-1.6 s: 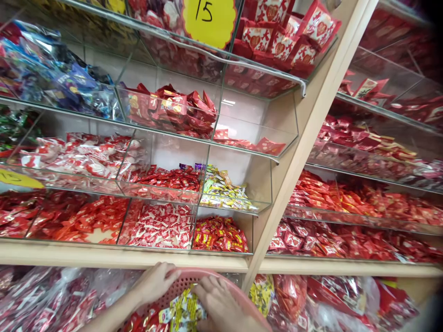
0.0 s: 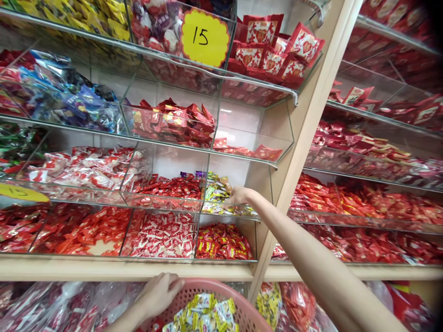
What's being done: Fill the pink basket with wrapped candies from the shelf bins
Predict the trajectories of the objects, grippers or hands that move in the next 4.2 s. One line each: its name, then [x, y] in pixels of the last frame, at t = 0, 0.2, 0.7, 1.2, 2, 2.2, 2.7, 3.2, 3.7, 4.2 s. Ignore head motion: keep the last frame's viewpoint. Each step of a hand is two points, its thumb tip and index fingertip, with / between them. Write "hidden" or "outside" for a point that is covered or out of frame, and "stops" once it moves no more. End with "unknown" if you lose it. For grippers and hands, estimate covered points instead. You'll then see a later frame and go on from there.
pink plastic basket: [202, 314] [201, 314] [201, 313] [201, 315] outside outside outside outside outside [202, 330]
yellow-and-white wrapped candy: hidden hidden hidden hidden [237, 190] [245, 210] [213, 297] [211, 300] hidden hidden
right hand: [223, 211]/[230, 206] [222, 215]/[231, 209] [218, 207]/[222, 201] [215, 214]/[224, 209] [235, 195]/[248, 199] [245, 221]/[248, 225] [210, 310]/[217, 304] [209, 315]/[212, 303] [214, 261]/[213, 246] [233, 206]/[243, 196]

